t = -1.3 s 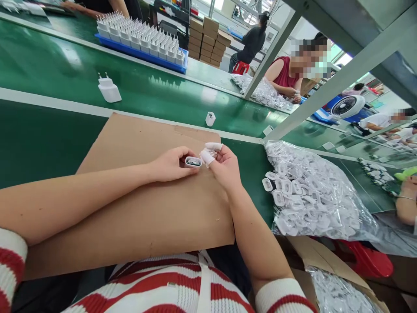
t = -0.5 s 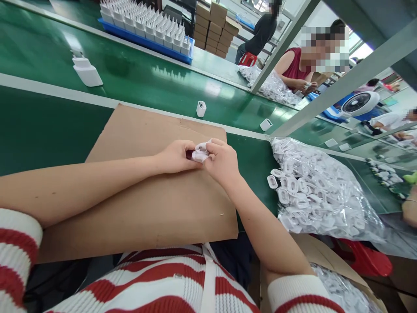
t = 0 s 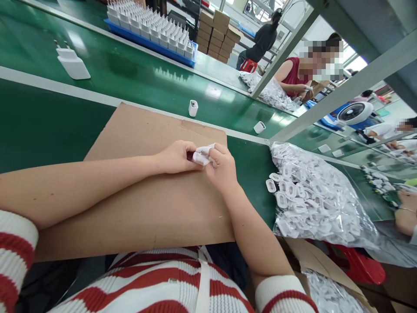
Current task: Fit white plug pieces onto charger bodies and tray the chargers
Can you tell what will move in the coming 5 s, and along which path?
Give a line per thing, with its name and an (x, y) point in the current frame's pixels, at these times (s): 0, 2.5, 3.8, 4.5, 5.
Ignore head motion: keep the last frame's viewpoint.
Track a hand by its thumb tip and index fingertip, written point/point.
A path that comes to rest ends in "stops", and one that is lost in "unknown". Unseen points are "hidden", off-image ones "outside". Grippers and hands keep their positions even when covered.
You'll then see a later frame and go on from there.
white charger body: (198, 158) (114, 67) (114, 67) hidden hidden
white two-pin plug piece: (202, 156) (103, 53) hidden hidden hidden
white charger body: (194, 108) (203, 124) (209, 152) stops
white two-pin plug piece: hidden (225, 167) (212, 151) stops
left hand: (204, 168)/(197, 163) (214, 127)/(212, 119) (216, 160)/(208, 156) (216, 161)/(208, 156) (215, 161)/(211, 157)
right hand: (209, 160)/(201, 158) (242, 164)/(246, 157) (215, 153)/(210, 149) (217, 154)/(210, 148) (219, 153)/(210, 151)

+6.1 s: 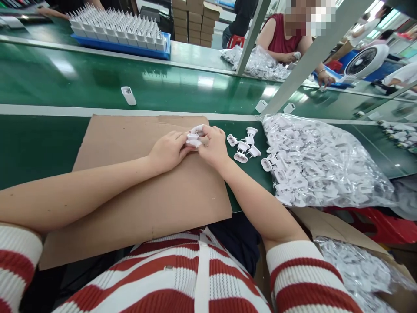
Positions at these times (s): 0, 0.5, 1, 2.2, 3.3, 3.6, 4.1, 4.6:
white charger body: (192, 142) (168, 103) (84, 90) stops
white two-pin plug piece: (194, 137) (168, 97) (75, 80) (75, 80) (75, 80) (75, 80) (75, 80) hidden
white charger body: (128, 96) (128, 96) (128, 96) (170, 134) (175, 142) (185, 140) (161, 92) (76, 91)
white two-pin plug piece: hidden (228, 138) (235, 114) (184, 136) (184, 141) (188, 137) (158, 85) (66, 82)
white charger body: (261, 106) (261, 106) (261, 106) (261, 106) (261, 106) (261, 106) (261, 106) (185, 96)
left hand: (194, 146)/(187, 147) (173, 109)/(169, 107) (113, 63)/(115, 94) (197, 153)/(195, 149) (197, 153)/(191, 152) (198, 153)/(193, 150) (169, 99)/(159, 95) (184, 106)/(190, 93)
right hand: (200, 145)/(192, 135) (225, 140)/(228, 134) (219, 121)/(220, 123) (197, 142)/(195, 139) (203, 147)/(192, 146) (200, 147)/(189, 137) (239, 133)/(242, 125) (227, 122)/(231, 112)

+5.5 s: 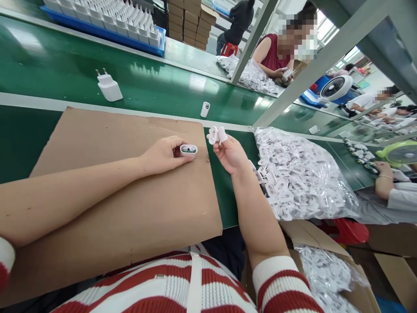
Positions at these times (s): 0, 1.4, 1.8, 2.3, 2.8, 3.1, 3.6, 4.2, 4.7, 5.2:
white charger body: (188, 150) (183, 154) (188, 156) (180, 104) (106, 93) stops
white two-pin plug piece: (213, 136) (183, 152) (191, 154) (179, 98) (100, 82) stops
white charger body: (205, 110) (205, 110) (205, 110) (205, 110) (144, 93) (179, 130) (187, 155) (187, 155) (189, 155) (166, 102)
white two-pin plug piece: hidden hidden hidden (224, 150) (220, 138) (212, 141) (191, 153) (191, 152) (192, 150) (164, 92)
left hand: (193, 159)/(190, 151) (194, 161)/(187, 160) (195, 161)/(191, 157) (184, 109)/(175, 106) (159, 95)/(137, 89) (183, 135)/(181, 128) (196, 161)/(191, 159) (194, 163)/(188, 160) (197, 162)/(192, 158) (173, 108)/(165, 101)
right hand: (213, 129)/(215, 137) (201, 152)/(190, 150) (197, 152)/(191, 137) (224, 156)/(224, 147) (223, 136)/(216, 132) (214, 137)/(213, 132) (196, 155)/(185, 149) (197, 155)/(188, 152) (195, 154)/(187, 141) (217, 125)/(196, 126)

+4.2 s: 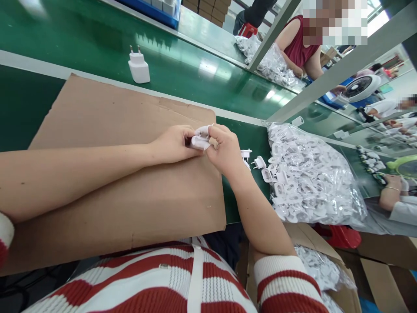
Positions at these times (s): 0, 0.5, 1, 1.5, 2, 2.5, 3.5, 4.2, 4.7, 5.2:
white charger body: (197, 143) (199, 144) (178, 80) (164, 65) hidden hidden hidden hidden hidden hidden
white two-pin plug piece: (201, 140) (202, 139) (176, 69) (160, 56) hidden hidden hidden hidden hidden hidden
clear bag of white plug pieces: (313, 177) (313, 177) (313, 177) (313, 177) (313, 177) (313, 177) (328, 177) (322, 165) (315, 162) (313, 160)
left hand: (203, 152)/(197, 148) (206, 152)/(200, 147) (185, 89)/(176, 80) (184, 74)/(149, 29) (174, 80)/(175, 17) (178, 78)/(183, 23) (235, 91)/(244, 72) (316, 156)/(311, 159) (315, 153)/(315, 157) (319, 149)/(318, 156)
right hand: (207, 144)/(198, 140) (204, 143)/(197, 128) (235, 112)/(210, 112) (224, 120)/(209, 113) (215, 128)/(214, 142) (284, 178)/(292, 169) (311, 171)/(311, 169) (320, 169)/(313, 169) (328, 166)/(326, 176) unknown

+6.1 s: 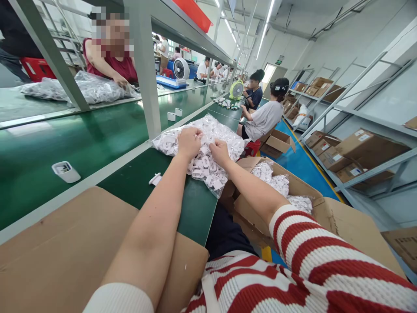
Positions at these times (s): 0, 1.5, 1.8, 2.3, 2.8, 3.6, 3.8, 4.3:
clear bag of white plug pieces: (201, 150) (204, 152) (201, 145) (209, 147) (213, 149) stops
white charger body: (66, 171) (66, 171) (66, 171) (66, 171) (66, 171) outside outside (94, 260)
white two-pin plug piece: hidden hidden hidden hidden hidden outside (104, 305) outside
left hand: (199, 137)/(203, 136) (162, 119)/(169, 122) (159, 116)/(166, 118) (178, 122)/(171, 122) (129, 149)/(106, 125) unknown
right hand: (210, 144)/(216, 149) (221, 169)/(224, 166) (206, 155)/(213, 155) (201, 175)/(208, 169) (200, 193)/(197, 189) (121, 269)/(118, 264) (114, 261)/(107, 259) (110, 239)/(111, 226)

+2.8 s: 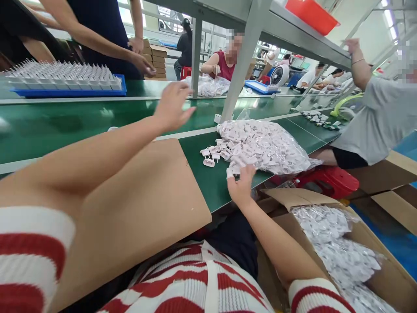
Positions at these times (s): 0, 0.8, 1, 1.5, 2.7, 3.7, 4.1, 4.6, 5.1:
white charger body: (113, 130) (83, 139) (106, 135) (156, 160) (152, 166) (149, 151) (118, 129) (98, 134) (98, 134)
white two-pin plug piece: hidden (158, 175) (159, 164) (153, 147) (150, 163) (146, 146) (113, 125) (92, 128) (92, 128)
white charger body: hidden (158, 128) (158, 128) (158, 128) (158, 128) (158, 128) (158, 128) (151, 126) (158, 159)
white two-pin plug piece: hidden hidden hidden hidden hidden hidden (199, 149) (182, 144) (169, 156)
left hand: (200, 112)/(196, 95) (108, 135)/(87, 139) (123, 136)/(111, 138) (170, 171)/(167, 161) (171, 172)/(168, 173) (167, 158)/(162, 152) (133, 126)/(113, 132) (160, 131)/(155, 126) (173, 169)/(168, 167)
right hand: (230, 173)/(229, 169) (167, 178)/(168, 174) (167, 170)/(165, 167) (171, 154)/(174, 151) (176, 162)/(169, 166) (183, 157)/(178, 146) (198, 153)/(196, 147) (186, 142)/(182, 143) (172, 156)/(168, 154)

